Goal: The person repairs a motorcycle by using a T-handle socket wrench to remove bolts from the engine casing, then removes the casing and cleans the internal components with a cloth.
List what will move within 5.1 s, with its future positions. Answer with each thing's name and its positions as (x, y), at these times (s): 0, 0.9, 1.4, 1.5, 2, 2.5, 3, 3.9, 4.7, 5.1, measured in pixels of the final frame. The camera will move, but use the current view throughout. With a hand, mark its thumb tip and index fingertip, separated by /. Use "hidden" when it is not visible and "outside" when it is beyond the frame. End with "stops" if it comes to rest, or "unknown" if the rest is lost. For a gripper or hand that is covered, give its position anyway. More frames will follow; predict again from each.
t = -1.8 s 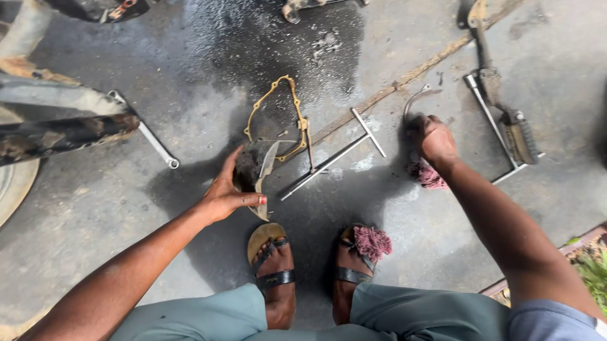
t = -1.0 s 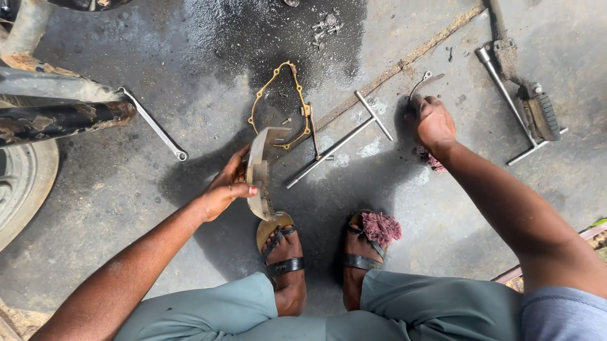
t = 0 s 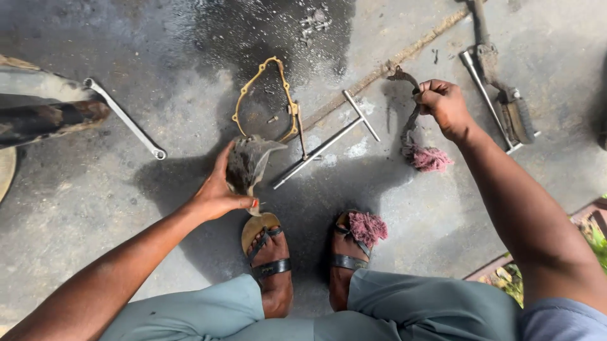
grey metal engine sprocket cover: (250, 168) (233, 167) (221, 172) (221, 172) (231, 163) (233, 161) (232, 158) (222, 164) (224, 156) (242, 151)
curved metal chain guide plate: (415, 97) (304, 156) (310, 155) (312, 158) (304, 155) (289, 160) (285, 164) (312, 140) (313, 143) (303, 156)
left hand: (259, 203)/(232, 139) (207, 190)/(231, 153) (182, 191)/(214, 150) (180, 189)/(215, 151) (194, 180)/(229, 148) (201, 178)/(233, 149) (201, 177)/(231, 148) (177, 176)/(211, 141) (179, 166)/(215, 144) (223, 177)/(227, 123)
right hand: (420, 97)/(417, 98) (312, 177)/(314, 172) (318, 181)/(318, 174) (318, 184)/(321, 178) (304, 186)/(310, 183) (286, 193)/(290, 190) (281, 199)/(285, 198) (307, 166)/(312, 169) (309, 170)/(313, 171) (303, 185)/(306, 183)

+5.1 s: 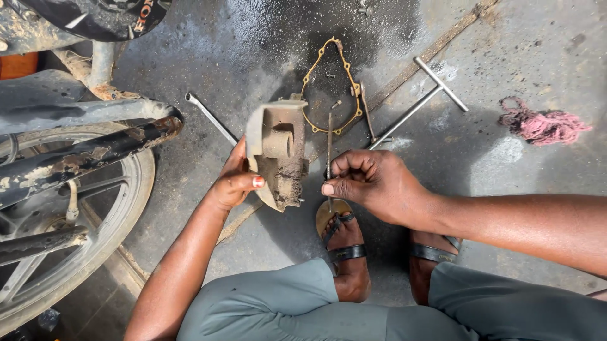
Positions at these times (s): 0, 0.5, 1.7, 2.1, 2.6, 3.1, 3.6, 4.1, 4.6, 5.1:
grey metal engine sprocket cover: (278, 153) (288, 163) (300, 165) (293, 163) (288, 160) (283, 151) (283, 155) (289, 157) (289, 165) (287, 166)
curved metal chain guide plate: (329, 156) (328, 153) (321, 164) (319, 157) (316, 157) (330, 162) (324, 159) (320, 160) (313, 151) (307, 153)
left hand: (256, 182)/(267, 126) (275, 199)/(275, 116) (292, 210)/(284, 117) (285, 200)/(282, 119) (271, 191)/(280, 137) (267, 181)/(276, 134) (265, 186)/(276, 136) (275, 188)/(284, 135) (277, 196)/(284, 136) (276, 197)/(284, 136)
right hand: (329, 189)/(335, 186) (327, 182)/(335, 181) (321, 181)/(326, 177) (319, 174)/(321, 170) (314, 174)/(323, 172) (323, 169)/(333, 173) (321, 145)/(332, 152) (315, 145)/(327, 153) (307, 169)/(313, 169) (300, 176)/(306, 172)

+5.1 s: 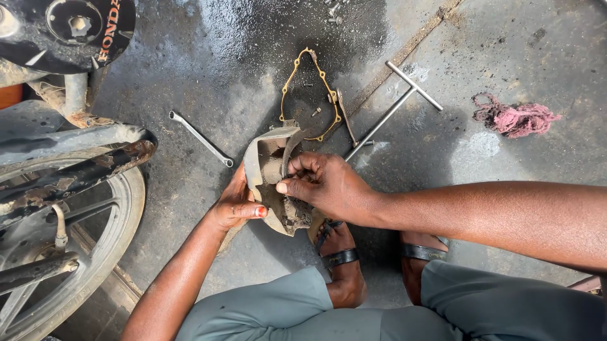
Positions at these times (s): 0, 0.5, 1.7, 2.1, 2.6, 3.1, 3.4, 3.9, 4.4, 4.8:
grey metal engine sprocket cover: (271, 178) (268, 190) (393, 162) (395, 159) (402, 158) (402, 162) (402, 156) stops
curved metal chain guide plate: (286, 166) (277, 189) (397, 137) (380, 154) (384, 166) (420, 158) (431, 113) (413, 149) (420, 142) (418, 140)
left hand: (260, 211)/(266, 149) (246, 215)/(275, 174) (353, 136)/(346, 106) (372, 156)/(368, 127) (370, 141)/(371, 127) (373, 147)/(379, 127) (376, 131)/(378, 126) (374, 144)/(373, 143) (371, 141)/(375, 138) (371, 137)/(374, 133)
right hand: (281, 189)/(287, 184) (278, 192)/(289, 189) (413, 149)/(399, 130) (405, 165)/(414, 146) (419, 172)/(416, 168) (461, 146)/(451, 146) (473, 133)/(459, 138) (438, 188)/(441, 184) (438, 185)/(441, 182) (447, 178)/(449, 178)

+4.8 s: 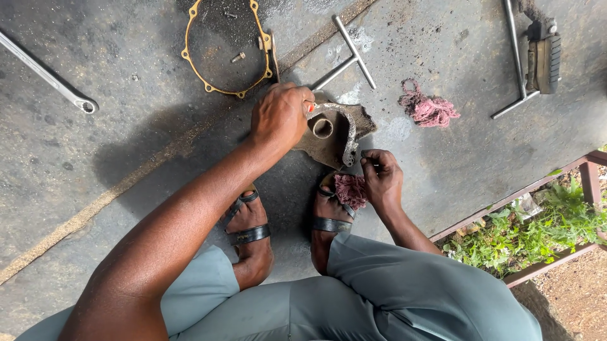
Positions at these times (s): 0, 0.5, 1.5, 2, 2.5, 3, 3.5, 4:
grey metal engine sprocket cover: (330, 131) (330, 131) (330, 131) (318, 132) (317, 133) (318, 134) (318, 135) (321, 130)
curved metal chain guide plate: (348, 117) (352, 113) (349, 111) (324, 113) (318, 116) (324, 120) (321, 117) (342, 112)
left hand: (303, 104)/(306, 100) (306, 105)/(308, 99) (294, 98)/(303, 95) (292, 108)/(297, 104) (292, 112)/(298, 110) (296, 114)/(300, 108) (302, 116)/(303, 108) (304, 120)/(300, 105)
right hand: (364, 159)/(366, 158) (352, 162)/(362, 153) (355, 152)/(365, 138) (336, 118)/(330, 100) (331, 117)/(326, 105) (338, 117)/(342, 109) (331, 119)/(335, 108) (353, 103)/(350, 95)

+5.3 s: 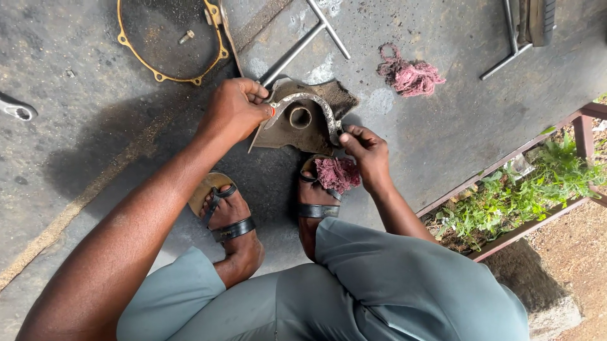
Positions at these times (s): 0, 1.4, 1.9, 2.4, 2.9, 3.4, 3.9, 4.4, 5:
grey metal engine sprocket cover: (302, 118) (292, 130) (286, 126) (312, 128) (321, 116) (336, 114) (324, 90) (320, 91) (330, 114)
curved metal chain guide plate: (311, 98) (341, 143) (331, 140) hidden hidden hidden hidden hidden (346, 114)
left hand: (272, 110)/(265, 98) (335, 167)/(342, 105) (321, 150)/(328, 108) (289, 109)/(296, 83) (301, 112)/(240, 7) (325, 144)/(328, 46) (316, 119)/(311, 93) (320, 127)/(307, 79) (321, 149)/(318, 107)
right hand: (343, 135)/(344, 130) (351, 143)/(350, 145) (347, 133)/(334, 129) (345, 165)/(337, 118) (345, 155)/(355, 101) (336, 142)/(348, 80) (350, 201)/(330, 171) (339, 179)/(340, 172) (341, 127)/(347, 106)

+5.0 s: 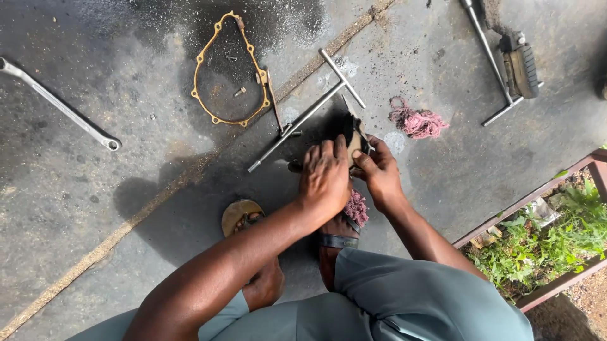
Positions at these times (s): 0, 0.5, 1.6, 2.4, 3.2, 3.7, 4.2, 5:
grey metal engine sprocket cover: (346, 140) (332, 130) (337, 125) stops
curved metal chain guide plate: (360, 142) (359, 155) (366, 150) (344, 161) (344, 162) (344, 162) (366, 138) (365, 133)
left hand: (338, 171)/(336, 135) (332, 159)/(341, 133) (343, 172)/(357, 154) (290, 146)/(298, 140) (297, 148)/(296, 141) (292, 144)/(287, 132) (353, 161)/(361, 132) (350, 167)/(358, 144)
right hand: (356, 153)/(361, 136) (365, 152)/(363, 140) (377, 144)/(376, 140) (371, 137)/(374, 137) (378, 143)/(379, 140) (377, 148)/(380, 141) (370, 149)/(376, 144) (370, 150)/(379, 139)

